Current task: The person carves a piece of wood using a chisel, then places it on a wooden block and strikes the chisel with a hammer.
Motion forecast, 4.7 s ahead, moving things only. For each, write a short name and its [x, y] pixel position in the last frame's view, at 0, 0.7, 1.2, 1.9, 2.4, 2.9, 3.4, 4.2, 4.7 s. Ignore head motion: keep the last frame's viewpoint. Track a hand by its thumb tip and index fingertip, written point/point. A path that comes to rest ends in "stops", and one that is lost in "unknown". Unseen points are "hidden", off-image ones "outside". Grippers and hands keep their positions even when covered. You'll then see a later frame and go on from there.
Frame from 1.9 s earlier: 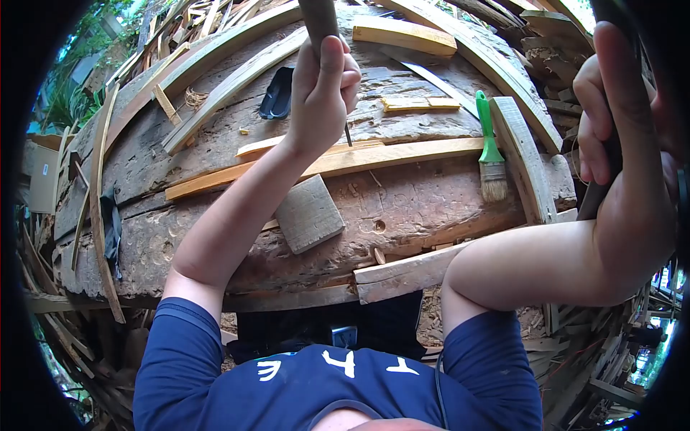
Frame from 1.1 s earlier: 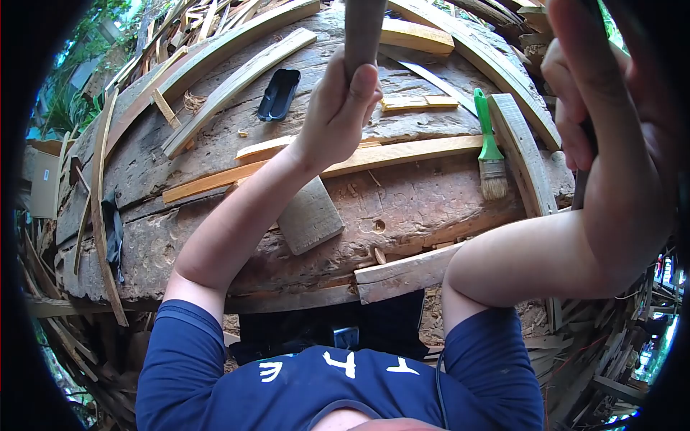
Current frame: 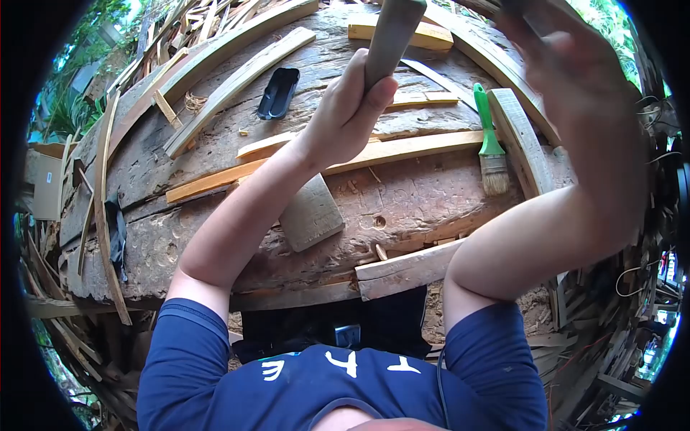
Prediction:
wooden-handled chisel: [383, 59] [281, 36] [352, 122] [351, 124] [341, 161] [355, 110] [434, 89] [411, 87] [408, 95]
dark hammer: [528, 19] [538, 24] [566, 31] outside outside [566, 26] [601, 120] [601, 120] [597, 109]
left hand: [391, 86]/[386, 87] [300, 28]/[300, 43] [356, 145]/[339, 123] [327, 131]/[329, 125] [340, 185]/[329, 163] [354, 111]/[339, 126] [439, 32]/[443, 57] [412, 45]/[410, 39] [420, 63]/[420, 59]
right hand: [535, 29]/outside [526, 40]/outside [539, 42]/outside [512, 2]/outside [511, 19]/outside [576, 55]/outside [623, 88]/[620, 41] [621, 72]/[616, 32] [605, 66]/[601, 27]

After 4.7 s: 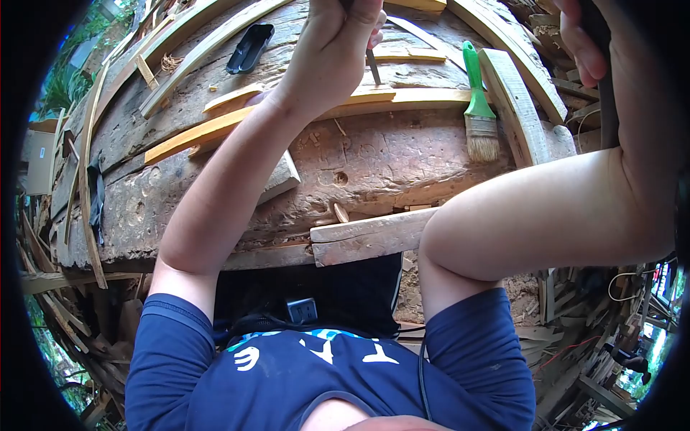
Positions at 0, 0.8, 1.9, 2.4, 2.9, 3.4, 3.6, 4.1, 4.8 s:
wooden-handled chisel: [361, 27] [357, 37] [355, 50] [355, 50] outside outside outside outside [318, 12]
dark hammer: [598, 38] [600, 51] [600, 51] [600, 50] [588, 12] hidden hidden [619, 35] [609, 29]
left hand: outside outside outside outside [398, 1]/outside [423, 14]/outside [425, 15]/outside [397, 10]/outside outside

